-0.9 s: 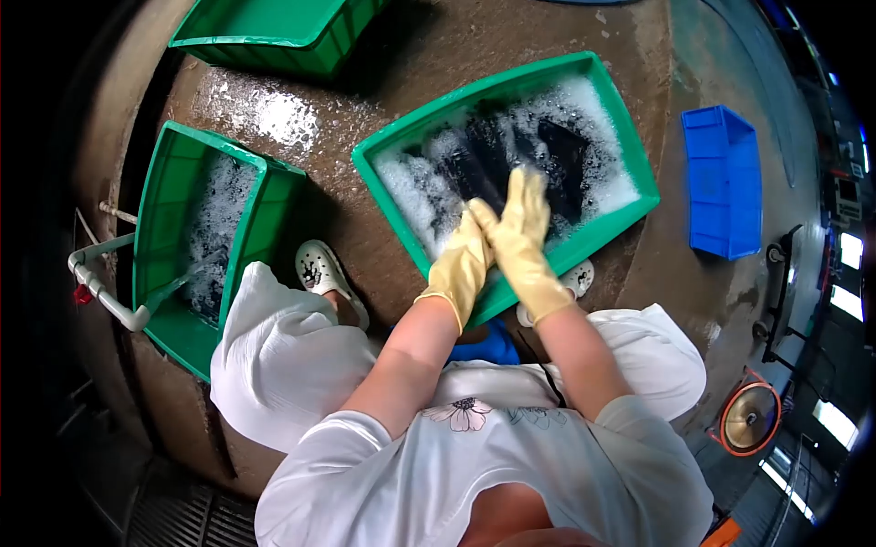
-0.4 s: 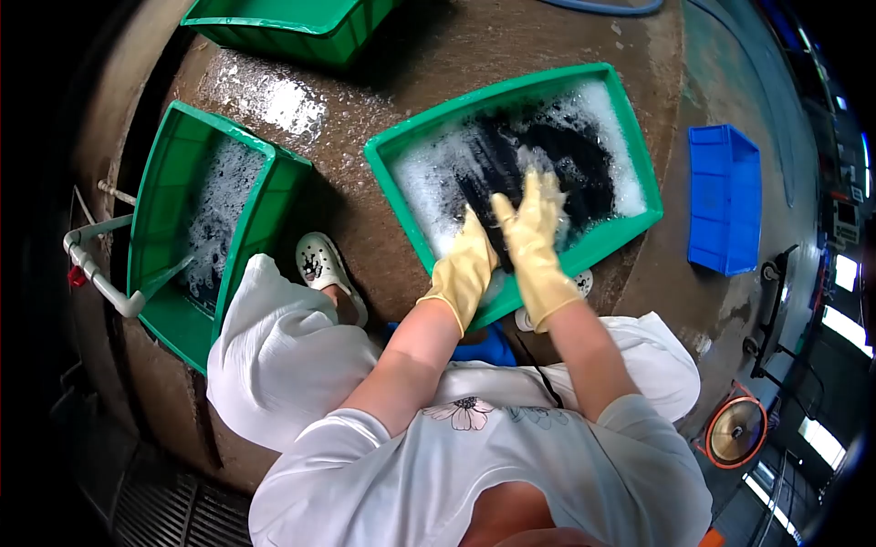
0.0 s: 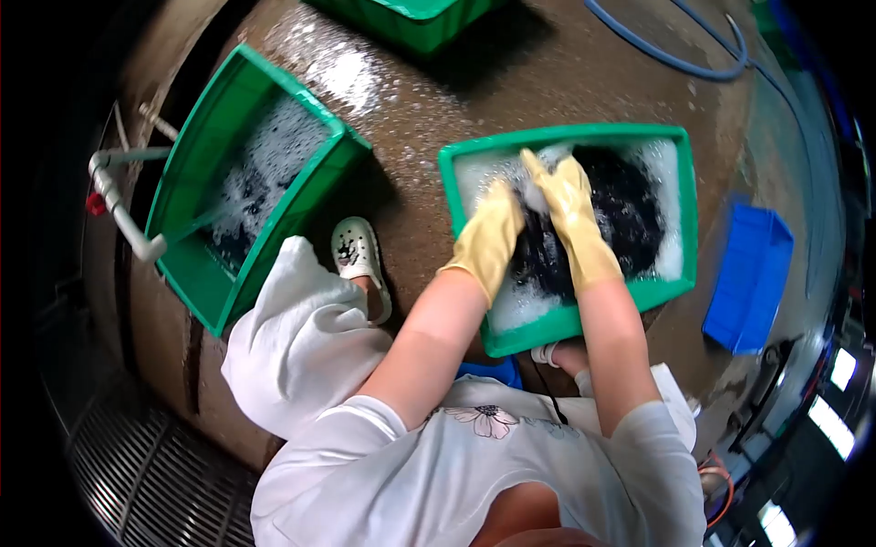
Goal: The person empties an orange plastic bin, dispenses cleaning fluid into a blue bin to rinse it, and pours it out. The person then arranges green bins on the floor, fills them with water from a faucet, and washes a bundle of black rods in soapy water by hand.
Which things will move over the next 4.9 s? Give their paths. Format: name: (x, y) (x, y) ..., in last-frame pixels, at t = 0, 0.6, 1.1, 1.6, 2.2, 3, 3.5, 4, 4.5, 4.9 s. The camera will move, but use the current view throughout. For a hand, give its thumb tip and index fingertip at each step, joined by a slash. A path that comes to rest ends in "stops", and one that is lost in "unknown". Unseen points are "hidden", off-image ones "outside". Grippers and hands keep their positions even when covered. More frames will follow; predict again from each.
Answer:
bundle of black rods: (542, 239) (537, 244) (544, 219) (539, 227) (535, 229) (556, 230) (554, 229) (575, 268) (285, 133) (246, 200)
left hand: (496, 170)/(514, 169) (505, 171)/(526, 172) (505, 201)/(530, 210) (524, 225)/(548, 234) (521, 222)/(546, 224) (528, 221)/(553, 225) (570, 266)/(583, 267) (576, 318)/(596, 306) (254, 194)/(253, 184) (453, 156)/(435, 137)
right hand: (529, 163)/(557, 161) (505, 172)/(545, 151) (581, 204)/(610, 192) (566, 227)/(610, 211) (553, 232)/(609, 214) (589, 232)/(615, 220) (566, 256)/(556, 239) (571, 311)/(559, 292) (256, 165)/(286, 153) (554, 172)/(548, 168)

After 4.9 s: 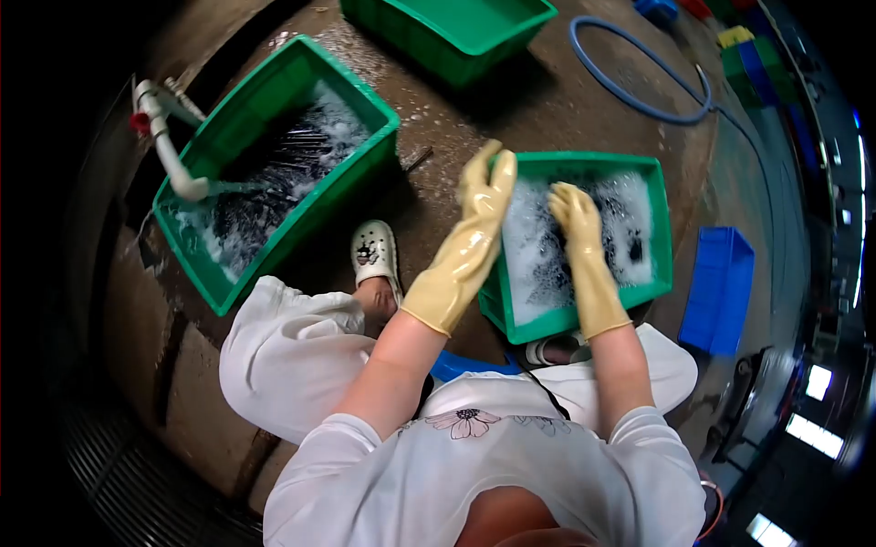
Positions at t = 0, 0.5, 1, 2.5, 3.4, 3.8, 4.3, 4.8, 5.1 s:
bundle of black rods: hidden (543, 241) (546, 225) (556, 242) (533, 229) (532, 222) (551, 231) (549, 236) (552, 242)
left hand: (504, 157)/(481, 146) (518, 196)/(508, 213) (519, 187)/(537, 189) (541, 233)/(555, 241) (509, 193)/(522, 198) (524, 195)/(538, 199) (527, 195)/(543, 198) (532, 235)/(545, 243) (528, 232)/(538, 242)
right hand: (565, 185)/(557, 184) (535, 189)/(560, 181) (534, 183)/(556, 175) (572, 236)/(603, 233) (524, 197)/(556, 179) (523, 197)/(554, 177) (565, 191)/(583, 179) (540, 243)/(576, 241) (572, 235)/(605, 231)

